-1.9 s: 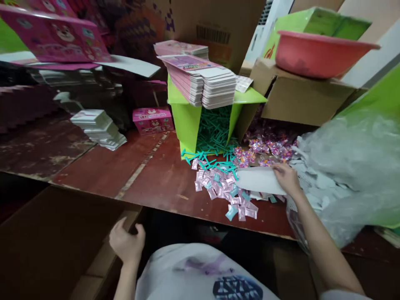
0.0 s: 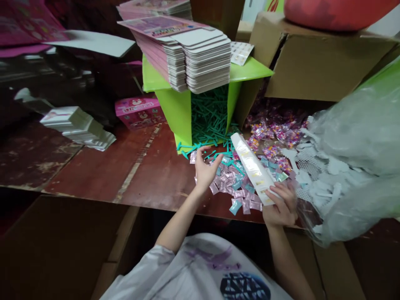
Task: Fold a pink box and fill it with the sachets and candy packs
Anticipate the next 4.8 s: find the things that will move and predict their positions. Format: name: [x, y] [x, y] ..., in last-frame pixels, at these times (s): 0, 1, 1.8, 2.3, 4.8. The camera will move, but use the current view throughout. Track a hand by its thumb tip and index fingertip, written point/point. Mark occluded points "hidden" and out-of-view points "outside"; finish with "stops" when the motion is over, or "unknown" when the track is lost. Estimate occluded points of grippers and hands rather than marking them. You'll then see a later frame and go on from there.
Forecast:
white sticker sheet: [253, 169] [246, 184] [251, 184] [242, 185] [234, 45]
left hand: [220, 154]/[212, 149] [218, 162]/[212, 154] [213, 173]/[215, 160] [195, 154]/[196, 155] [74, 249]/[73, 243]
right hand: [268, 192]/[263, 195] [270, 202]/[267, 206] [285, 181]/[286, 180] [267, 186]/[268, 187] [229, 8]/[226, 6]

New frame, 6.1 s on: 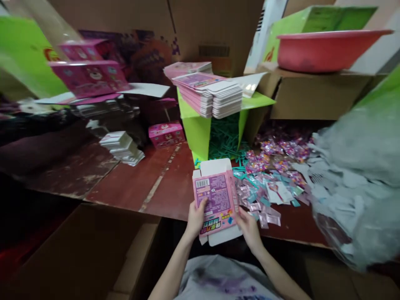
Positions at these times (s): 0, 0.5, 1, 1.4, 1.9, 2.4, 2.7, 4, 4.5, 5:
pink printed carton: [216, 203] [225, 212] [223, 238] [222, 243] [226, 252] [228, 254] [229, 252] [200, 238] [237, 238] [238, 240]
left hand: [207, 196]/[208, 197] [209, 204]/[200, 194] [209, 209]/[212, 210] [212, 208]/[210, 206] [216, 217]/[214, 224] [213, 222]/[210, 217] [211, 224]/[212, 225] [178, 235]/[167, 227] [229, 213]/[223, 206] [240, 223]/[241, 211]
right hand: [231, 217]/[229, 209] [239, 220]/[235, 212] [236, 208]/[232, 208] [232, 207]/[233, 202] [235, 226]/[232, 223] [236, 234]/[236, 230] [239, 232]/[238, 226] unknown

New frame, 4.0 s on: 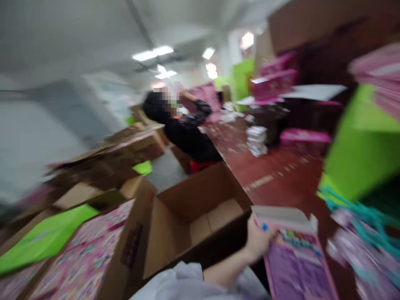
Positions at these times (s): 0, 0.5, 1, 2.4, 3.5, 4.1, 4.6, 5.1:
pink printed carton: [297, 262] outside outside outside stops
teal plastic hammer stick: hidden hidden hidden hidden hidden hidden [387, 211] outside
left hand: [280, 232]/[269, 215] outside/[355, 277] outside outside outside outside [374, 213]/[384, 214] outside

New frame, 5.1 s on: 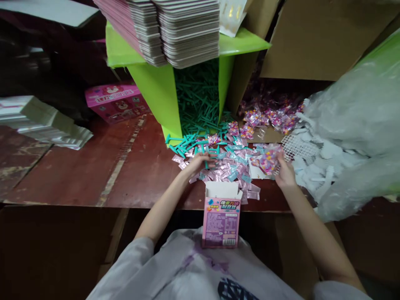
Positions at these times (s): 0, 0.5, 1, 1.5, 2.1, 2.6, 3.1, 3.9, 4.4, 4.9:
pink printed carton: [221, 221] [221, 221] [221, 221] [222, 223] [223, 225] [222, 224] [222, 226] [223, 229] [222, 229] [222, 232]
white plastic mesh paddle: [294, 148] [295, 157] [295, 157] [276, 158] [237, 168] [233, 180] hidden hidden hidden hidden
clear pack of colorful candy: [269, 159] [260, 166] [259, 168] [245, 173] [221, 191] [216, 183] [218, 192] hidden hidden hidden
teal plastic hammer stick: [206, 160] [207, 154] [197, 159] [225, 189] hidden hidden hidden hidden hidden hidden
left hand: [213, 160]/[213, 160] [212, 164]/[208, 165] [211, 168]/[201, 173] [221, 193]/[221, 189] [219, 184]/[218, 173] [210, 178]/[203, 165] [213, 196]/[216, 179] [205, 205]/[209, 192] [211, 203]/[214, 190] [217, 212]/[215, 211]
right hand: [279, 154]/[275, 154] [271, 163]/[271, 160] [270, 165]/[271, 162] [258, 166]/[256, 163] [236, 177]/[233, 180] [241, 185]/[241, 186] [233, 198]/[233, 197] [245, 207]/[230, 206] [235, 206]/[232, 203] [233, 213]/[233, 211]

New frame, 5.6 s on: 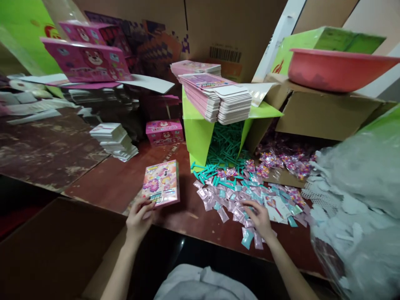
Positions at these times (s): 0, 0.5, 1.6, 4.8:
pink printed carton: [161, 184] [156, 198] stops
bunch of teal plastic sticks: [224, 150] [224, 150] [224, 151] [227, 162]
left hand: [156, 209]/[155, 207] [208, 192]/[201, 182] [223, 145]/[222, 139] [294, 141]/[289, 140]
right hand: [247, 209]/[244, 204] [223, 167]/[223, 163] [224, 150]/[224, 149] [302, 139]/[303, 143]

